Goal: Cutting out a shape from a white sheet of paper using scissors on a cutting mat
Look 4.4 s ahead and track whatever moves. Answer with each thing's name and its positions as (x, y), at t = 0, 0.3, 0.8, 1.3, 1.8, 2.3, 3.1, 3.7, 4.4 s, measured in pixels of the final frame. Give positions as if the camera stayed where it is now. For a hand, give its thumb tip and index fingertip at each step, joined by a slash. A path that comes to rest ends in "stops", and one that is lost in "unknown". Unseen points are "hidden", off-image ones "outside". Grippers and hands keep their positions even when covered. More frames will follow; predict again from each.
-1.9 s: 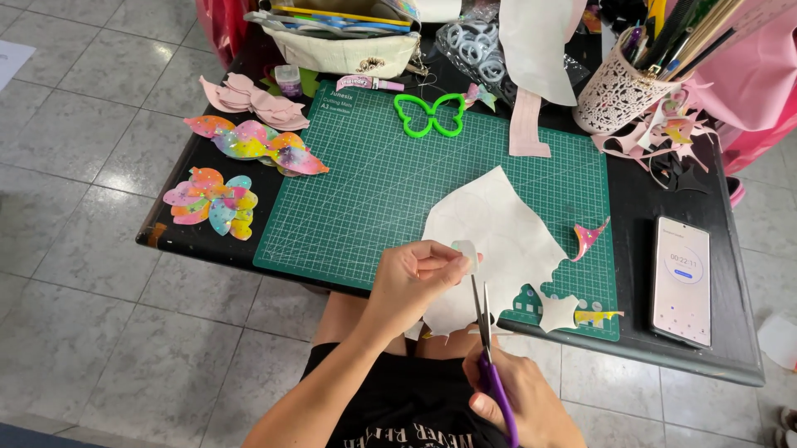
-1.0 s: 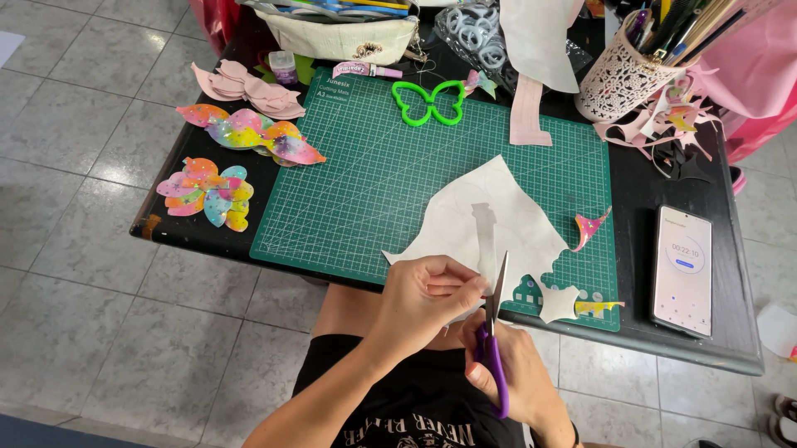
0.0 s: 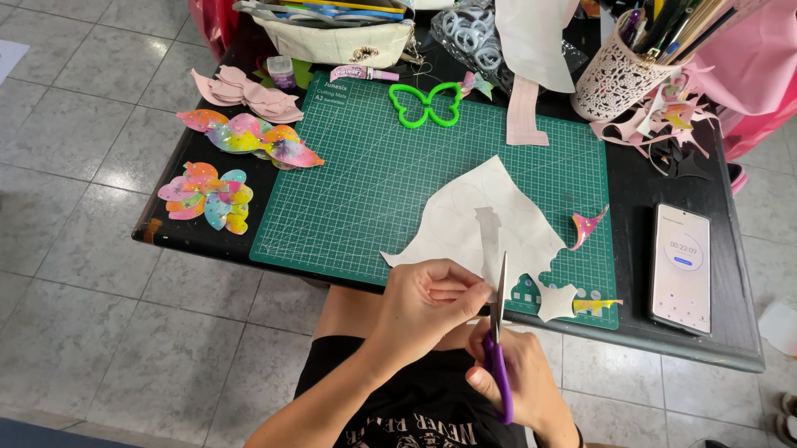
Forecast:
narrow white strip with colorful back: (491, 256) (497, 262) (503, 255) (503, 256) (504, 257) (502, 256) (499, 274) (503, 262) (501, 256)
left hand: (490, 292)/(487, 295) (497, 310)/(491, 299) (499, 300)/(495, 298) (500, 301)/(494, 298) (493, 300)/(491, 298) (495, 297)/(494, 297) (506, 299)/(499, 296) (499, 295)/(498, 240) (499, 299)/(491, 237)
right hand: (470, 373)/(488, 368) (472, 377)/(491, 370) (476, 386)/(481, 368) (474, 383)/(490, 372) (475, 382)/(488, 371) (473, 381)/(492, 373) (486, 388)/(481, 380) (479, 387)/(480, 384) (482, 383)/(484, 373)

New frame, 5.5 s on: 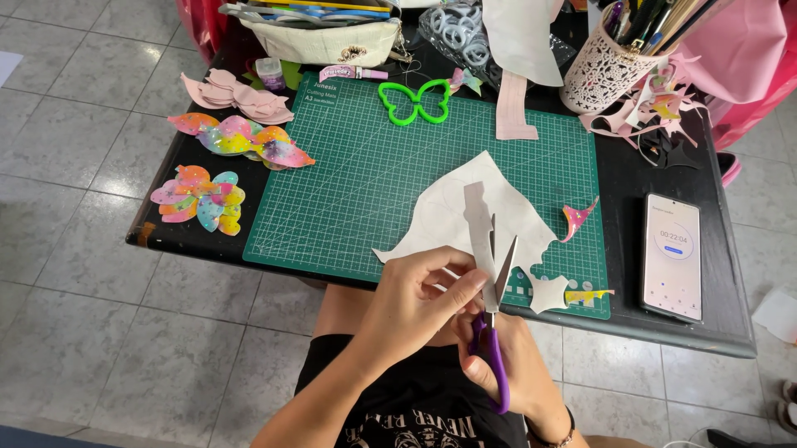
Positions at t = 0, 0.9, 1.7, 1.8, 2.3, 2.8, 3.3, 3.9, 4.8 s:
purple-handled scissors: (489, 324) (492, 326) (495, 327) (495, 328) (501, 334) (513, 341) (525, 345) (497, 339) (492, 336)
narrow white strip with colorful back: (481, 243) (483, 262) (483, 247) (482, 248) (487, 250) (495, 258) (499, 264) (492, 265) (488, 263)
left hand: (486, 279)/(486, 282) (481, 280)/(478, 284) (488, 289)/(476, 227) (487, 288)/(475, 227) (485, 293)/(480, 217) (484, 305)/(489, 230) (483, 311)/(493, 236) (483, 292)/(472, 266) (484, 290)/(478, 272)
right hand: (465, 364)/(472, 360) (477, 370)/(476, 361) (477, 367)/(477, 361) (479, 370)/(479, 370) (484, 377)/(495, 369) (503, 389)/(519, 377) (514, 402)/(536, 377) (475, 380)/(487, 373) (467, 375)/(484, 370)

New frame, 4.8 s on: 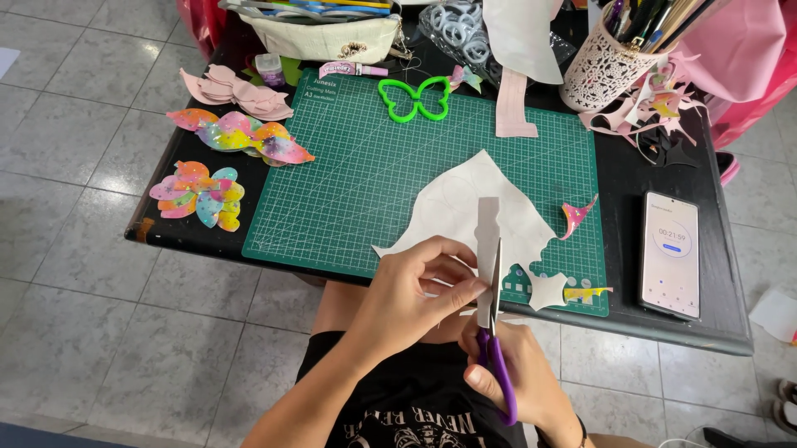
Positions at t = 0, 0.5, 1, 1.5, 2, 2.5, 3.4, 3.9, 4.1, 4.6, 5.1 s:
narrow white strip with colorful back: (487, 259) (482, 262) (479, 263) (481, 268) (488, 275) (485, 276) (485, 284) (488, 289) stops
left hand: (483, 286)/(477, 269) (483, 287)/(478, 289) (479, 285)/(476, 291) (477, 276)/(478, 276) (484, 290)/(483, 287) (482, 288)/(480, 284) (481, 286)/(481, 285) (484, 292)/(484, 295) (484, 294)/(484, 294) (480, 299)/(476, 297) (489, 292)/(483, 298)
right hand: (466, 371)/(483, 366) (463, 367)/(473, 361) (462, 367)/(485, 369) (458, 369)/(483, 369) (462, 375)/(470, 371) (460, 371)/(485, 370) (459, 368)/(485, 370) (465, 369)/(474, 365) (465, 367)/(482, 364) (462, 367)/(476, 364) (465, 370)/(466, 364)

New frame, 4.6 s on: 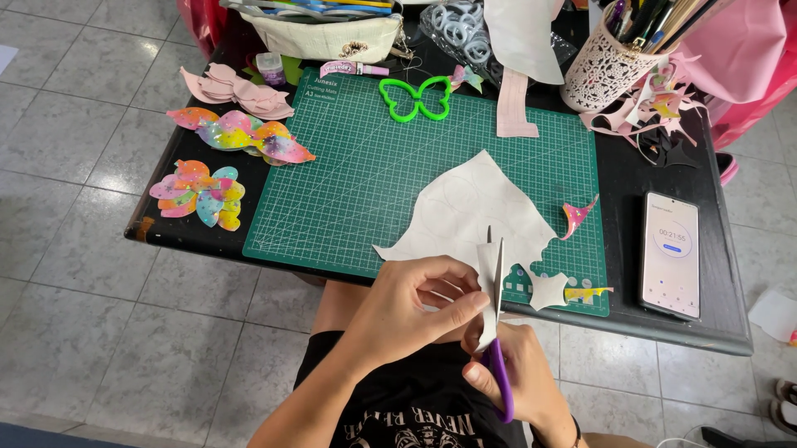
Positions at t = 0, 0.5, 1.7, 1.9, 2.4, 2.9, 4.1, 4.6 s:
purple-handled scissors: (494, 335) (494, 332) (504, 341) (506, 342) (510, 336) (518, 338) (498, 301) (495, 281)
narrow white strip with colorful back: (488, 292) (494, 292) (486, 305) (489, 304) (487, 300) (482, 312) (493, 268) (490, 252)
left hand: (484, 299)/(480, 298) (493, 293)/(487, 299) (487, 294)/(482, 297) (489, 289)/(490, 288) (491, 296)/(486, 292) (486, 300)/(488, 302) (494, 255)/(491, 264) (491, 232)/(492, 241)
right hand: (465, 367)/(478, 365) (469, 372)/(469, 365) (484, 383)/(502, 381) (484, 382)/(505, 378) (492, 378)/(502, 367) (507, 388)/(527, 374) (476, 329)/(488, 344) (473, 306)/(483, 324)

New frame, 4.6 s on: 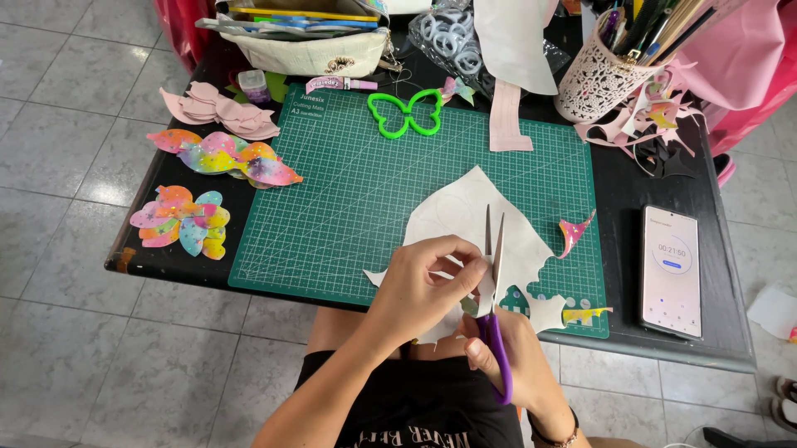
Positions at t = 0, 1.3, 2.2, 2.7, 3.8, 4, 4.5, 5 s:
purple-handled scissors: (489, 312) (651, 190) (574, 344) (530, 306) (557, 314) (571, 319) (575, 320) (587, 320)
narrow white strip with colorful back: (483, 285) (413, 269) (465, 268) (477, 264) (418, 232) (283, 212) (182, 210) (183, 211)
left hand: (483, 265)/(485, 273) (415, 252)/(407, 235) (466, 293)/(484, 262) (464, 292)/(498, 265) (414, 262)/(437, 234) (258, 236)/(279, 228) (143, 213)/(156, 227) (158, 197)/(182, 183)
right hand: (467, 343)/(478, 355) (618, 163)/(653, 163) (573, 394)/(588, 375) (529, 353)/(549, 333) (544, 357)/(597, 333) (554, 347)/(568, 324) (542, 345)/(577, 343) (548, 357)/(573, 342)

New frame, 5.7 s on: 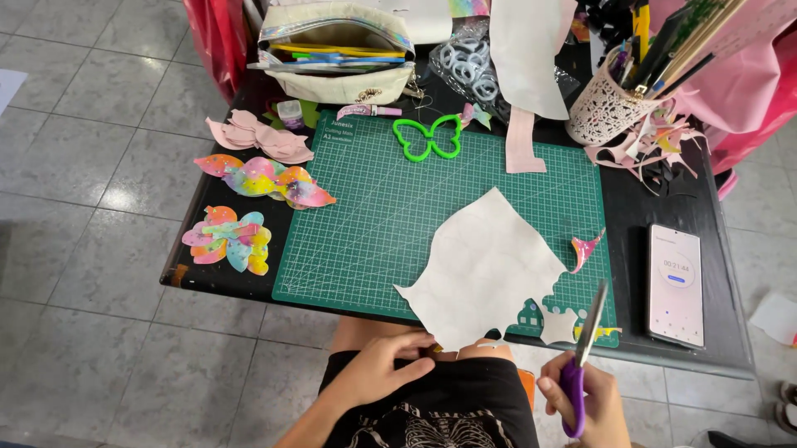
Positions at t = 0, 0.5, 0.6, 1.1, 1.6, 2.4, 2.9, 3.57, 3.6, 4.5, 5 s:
purple-handled scissors: (578, 363) (522, 369) (507, 383) (548, 376) (554, 344) (531, 437) (499, 403) (492, 400) (492, 400) (496, 396) (502, 379)
large white sheet with ragged cut edge: (482, 268) (479, 269) (479, 266) (480, 274) (482, 296) (439, 266) (438, 275) (432, 278) (432, 278) (434, 282) (437, 272)
left hand: (433, 364)/(436, 338) (452, 331)/(455, 334) (452, 338)/(453, 326) (467, 353)/(472, 339) (477, 381)/(467, 391) (486, 336)/(482, 357) (486, 347)/(474, 332) (484, 350)/(483, 371) (484, 349)/(483, 374) (488, 353)/(480, 351) (495, 335)/(482, 318)
right hand: (537, 378)/(548, 392) (493, 396)/(505, 399) (490, 424)/(503, 427) (509, 392)/(522, 401) (514, 356)/(524, 365) outside (485, 426)/(482, 431) (470, 421)/(475, 430) (469, 420)/(475, 430) (471, 414)/(479, 426) (478, 401)/(484, 410)

